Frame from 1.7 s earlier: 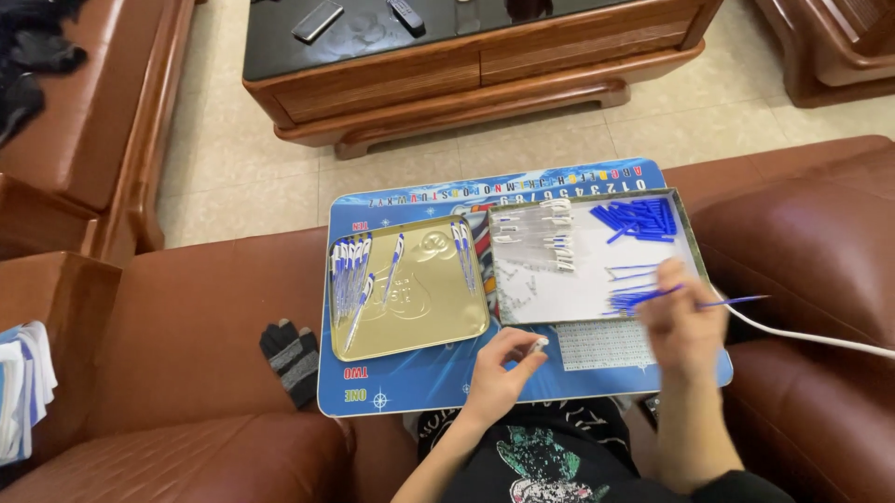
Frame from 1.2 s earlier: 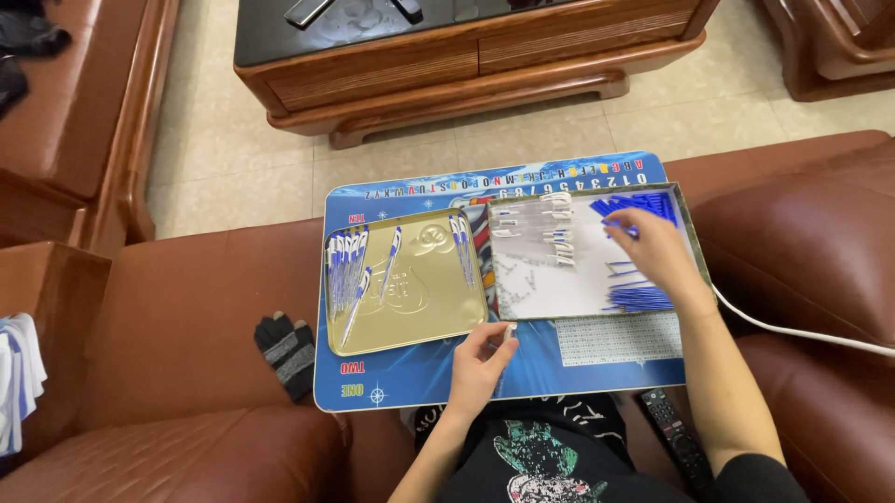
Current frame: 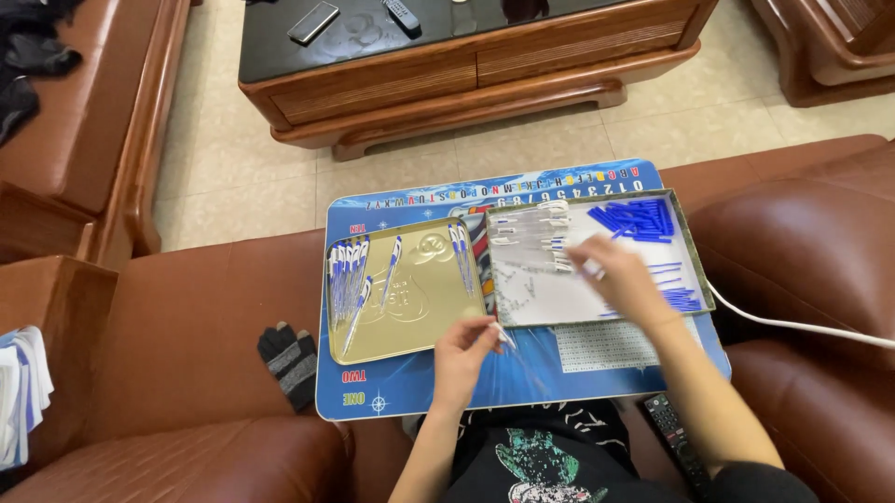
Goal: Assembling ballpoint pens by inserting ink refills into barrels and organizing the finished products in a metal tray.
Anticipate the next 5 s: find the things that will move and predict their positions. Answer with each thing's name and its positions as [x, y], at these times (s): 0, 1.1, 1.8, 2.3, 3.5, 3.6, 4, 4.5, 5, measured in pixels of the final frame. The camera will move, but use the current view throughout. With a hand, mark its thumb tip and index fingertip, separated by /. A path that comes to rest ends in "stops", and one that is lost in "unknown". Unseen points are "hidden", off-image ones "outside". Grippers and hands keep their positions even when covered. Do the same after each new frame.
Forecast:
clear pen barrel with white clip: [509, 344] [631, 220] [528, 245] [524, 248] hidden hidden hidden hidden hidden
thin blue ink refill: hidden [678, 251] hidden hidden [519, 299] [522, 297] [574, 291] [639, 285] [646, 290]
thin blue ink refill: hidden [518, 311] [501, 306] [501, 305] [510, 305] [507, 304] [509, 319] hidden hidden
left hand: [496, 330]/[495, 316] [519, 330]/[519, 318] [505, 328]/[508, 314] [505, 329]/[509, 316] [509, 331]/[513, 318] [507, 330]/[512, 316] [519, 334]/[526, 326] [429, 303]/[440, 294] [406, 284]/[414, 277]
right hand: [575, 271]/[561, 254] [615, 226]/[617, 227] [537, 254]/[533, 249] [534, 256]/[531, 248] [516, 313]/[515, 306] [516, 308]/[513, 300] [512, 321]/[503, 317] [634, 292]/[631, 286] [644, 307]/[646, 297]

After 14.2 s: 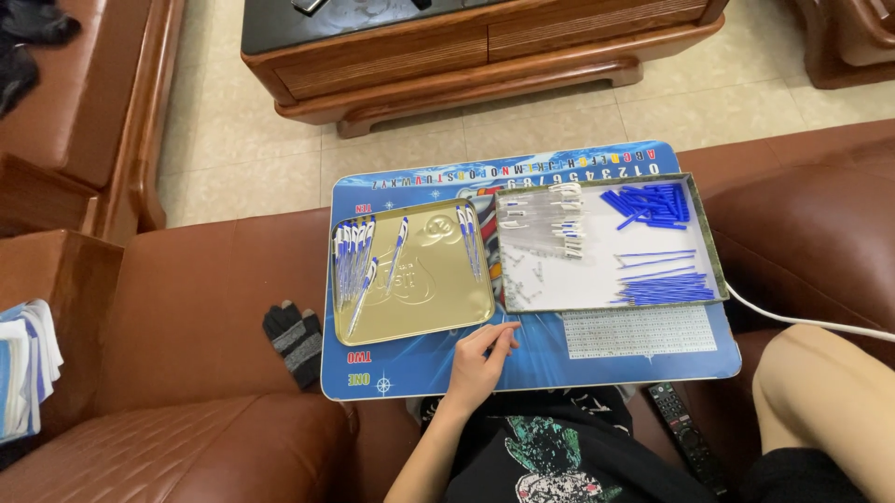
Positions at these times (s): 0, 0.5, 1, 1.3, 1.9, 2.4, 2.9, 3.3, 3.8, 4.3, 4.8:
thin blue ink refill: hidden [718, 315] [634, 274] [696, 225] [656, 281] [632, 259] [612, 283] [575, 319] [571, 327] [566, 333] [577, 340]
clear pen barrel with white clip: [466, 240] [466, 240] [466, 240] [466, 240] [466, 240] [448, 233] [448, 270] [519, 308] [514, 323] [519, 331] [532, 334]
blue plastic pen plunger: hidden hidden hidden hidden hidden hidden [458, 255] [533, 286] [519, 287] [506, 293] [515, 296]
left hand: [507, 332]/[520, 327] [519, 338]/[525, 326] [570, 290]/[566, 275] [513, 275]/[516, 271] [452, 270]/[447, 258] [462, 247]/[458, 250] [464, 273]/[463, 257] [522, 316]/[526, 307] [519, 320]/[526, 306] [523, 324]/[527, 308] [533, 328]/[533, 307]

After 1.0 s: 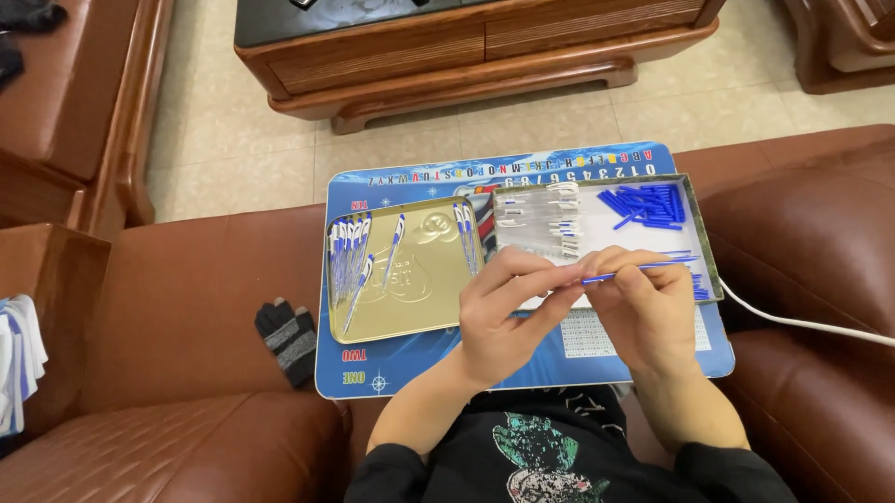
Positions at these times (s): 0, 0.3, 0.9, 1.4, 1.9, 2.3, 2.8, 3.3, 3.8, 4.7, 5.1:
thin blue ink refill: [640, 268] [702, 220] [655, 278] [632, 255] [614, 279] [578, 314] [574, 322] [569, 328] [580, 334] [564, 346] [566, 343]
clear pen barrel with white clip: [463, 235] [463, 235] [463, 235] [451, 227] [454, 263] [525, 302] [521, 316] [527, 324] [540, 327] [531, 324] [538, 320]
blue plastic pen plunger: hidden hidden hidden hidden [460, 250] [535, 282] [521, 282] [508, 288] [518, 291] [498, 300] [509, 300]
left hand: [580, 283]/[578, 267] [520, 268]/[523, 264] [452, 265]/[448, 254] [463, 243]/[458, 245] [466, 268]/[465, 252] [524, 312]/[528, 302] [522, 315]/[528, 301] [525, 319]/[529, 303] [536, 323]/[535, 302] [523, 313]/[520, 306] [525, 315]/[520, 309]
right hand: [622, 270]/[600, 275] [661, 212]/[648, 218] [671, 282]/[661, 279] [640, 273]/[637, 263] [591, 286]/[584, 280] [547, 317]/[541, 311] [550, 318]/[542, 309] [544, 324]/[536, 313] [556, 324]/[552, 314] [532, 324]/[530, 323] [533, 320]/[530, 317]

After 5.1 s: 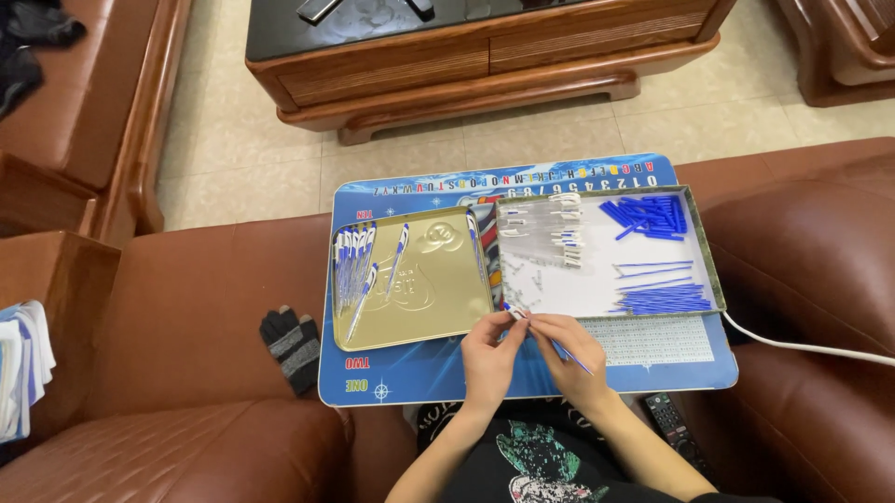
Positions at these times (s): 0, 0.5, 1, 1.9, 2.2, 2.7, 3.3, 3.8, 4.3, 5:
thin blue ink refill: [562, 349] [567, 339] [572, 318] hidden hidden hidden hidden hidden hidden [546, 291]
clear pen barrel with white clip: [531, 324] [528, 332] [541, 336] [553, 345] [542, 342] [525, 369] [539, 317] [561, 276] hidden hidden
blue plastic pen plunger: [506, 306] [512, 315] [542, 330] [636, 259] [629, 201] hidden hidden hidden hidden hidden
thin blue ink refill: hidden hidden hidden hidden hidden hidden hidden [538, 322] [533, 303] [509, 308]
left hand: [523, 322]/[518, 316] [529, 327]/[521, 314] [551, 345]/[541, 330] [559, 357]/[556, 344] [549, 352]/[546, 336] [525, 338]/[531, 336] [501, 307]/[507, 301] [538, 334]/[539, 323] [529, 330]/[533, 319] [504, 336]/[509, 327]
right hand: [530, 326]/[526, 323] [534, 334]/[531, 331] [566, 323]/[547, 314] [656, 258]/[638, 256] [636, 204]/[632, 197] [632, 206]/[628, 199] [534, 326]/[525, 305] [554, 281]/[551, 270] [570, 279]/[560, 258] [533, 300]/[554, 306]

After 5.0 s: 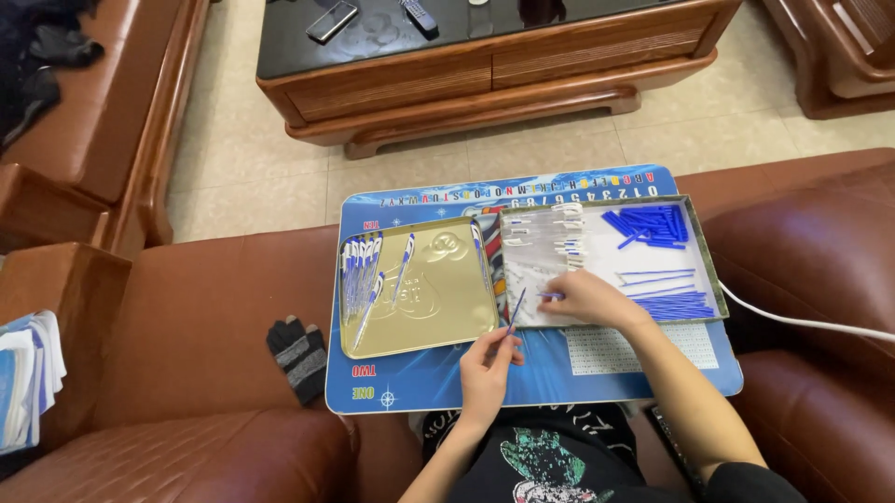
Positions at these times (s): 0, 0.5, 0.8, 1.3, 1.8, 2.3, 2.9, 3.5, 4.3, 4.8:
thin blue ink refill: [551, 296] [546, 298] [541, 310] [557, 287] [573, 266] [587, 246] [549, 238] [553, 240] [602, 256] [584, 280]
thin blue ink refill: [515, 313] [497, 319] [514, 312] [615, 274] [635, 261] hidden hidden hidden hidden hidden
blue and white ballpoint pen: [403, 267] [403, 267] [403, 267] [403, 267] [403, 267] [403, 267] [403, 267] [403, 267] [387, 261] [466, 283]
left hand: [510, 340]/[515, 332] [504, 337]/[509, 329] [523, 334]/[527, 326] [511, 336]/[518, 323] [512, 337]/[519, 324] [511, 338]/[519, 324] [507, 337]/[517, 327] [503, 336]/[514, 327] [410, 279]/[408, 266] [469, 300]/[472, 263]
right hand: [538, 305]/[559, 311] [535, 314]/[544, 313] [530, 315]/[518, 310] [635, 288]/[631, 283] [646, 281]/[637, 264] [577, 250]/[572, 242] [554, 241]/[548, 236] [554, 246]/[552, 236] [577, 251]/[556, 255] [568, 277]/[550, 259]

